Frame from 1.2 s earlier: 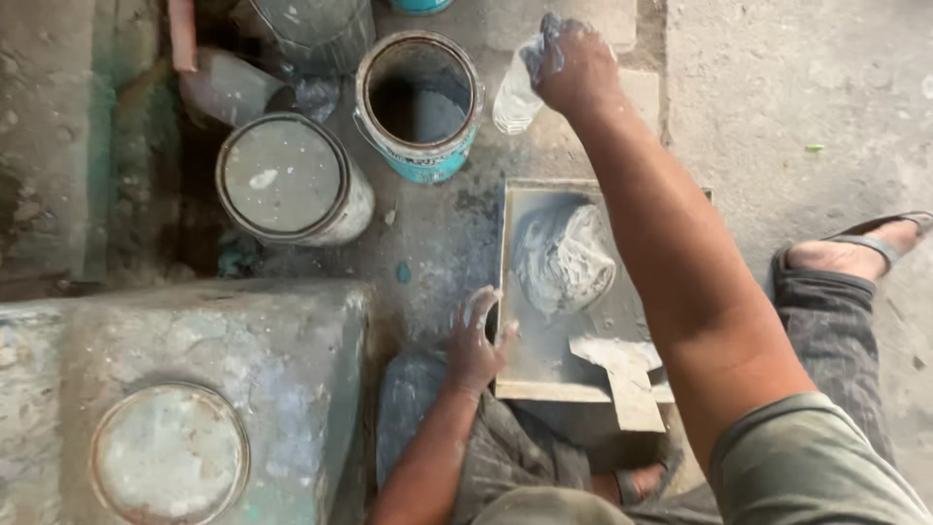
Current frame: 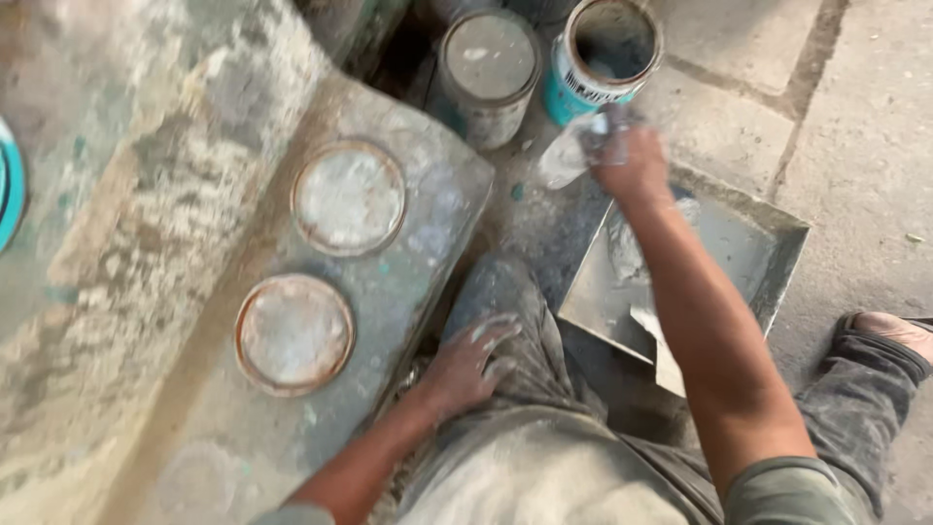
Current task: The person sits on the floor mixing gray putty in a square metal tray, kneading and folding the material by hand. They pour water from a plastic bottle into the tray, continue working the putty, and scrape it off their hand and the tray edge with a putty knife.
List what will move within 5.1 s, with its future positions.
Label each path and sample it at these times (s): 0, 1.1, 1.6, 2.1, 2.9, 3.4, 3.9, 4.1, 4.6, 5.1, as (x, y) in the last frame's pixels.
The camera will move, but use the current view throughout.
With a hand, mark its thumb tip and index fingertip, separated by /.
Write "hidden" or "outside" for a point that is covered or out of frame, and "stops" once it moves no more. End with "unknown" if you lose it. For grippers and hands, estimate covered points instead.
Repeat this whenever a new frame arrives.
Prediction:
clear plastic bottle: (570, 152) (549, 148) (549, 148) (549, 147) (574, 203) (559, 221) (610, 246) (628, 251) (631, 277) (620, 279)
small white bottle cap: hidden (572, 111) (572, 111) (568, 116) hidden hidden (384, 262) (374, 268) stops
left hand: (510, 365)/(513, 331) (500, 388)/(508, 355) (485, 363)/(495, 325) (568, 181)/(522, 132) (596, 239)/(592, 178) (591, 256)/(579, 188) (623, 276)/(612, 210) (628, 286)/(621, 224) (596, 294)/(625, 253) (579, 292)/(589, 266)
right hand: (584, 137)/(603, 119) (638, 234)/(652, 229) (705, 340)/(716, 330) (563, 135)/(585, 115) (624, 198)/(602, 165) (625, 218)/(593, 197) (406, 260)/(401, 237) (428, 254)/(418, 234) (737, 283)/(725, 283) (700, 273)/(692, 276)

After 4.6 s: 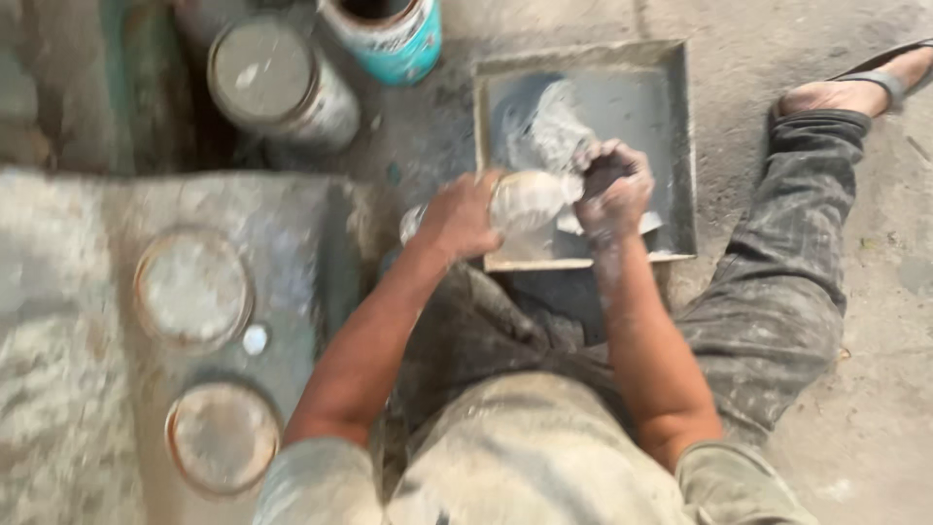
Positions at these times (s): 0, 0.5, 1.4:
clear plastic bottle: (493, 209) (491, 213) (404, 131)
left hand: (498, 231)/(503, 175) (483, 237)/(481, 205) (437, 155)/(406, 124)
right hand: (623, 143)/(611, 150) (591, 150)/(585, 158) (592, 131)/(589, 139)

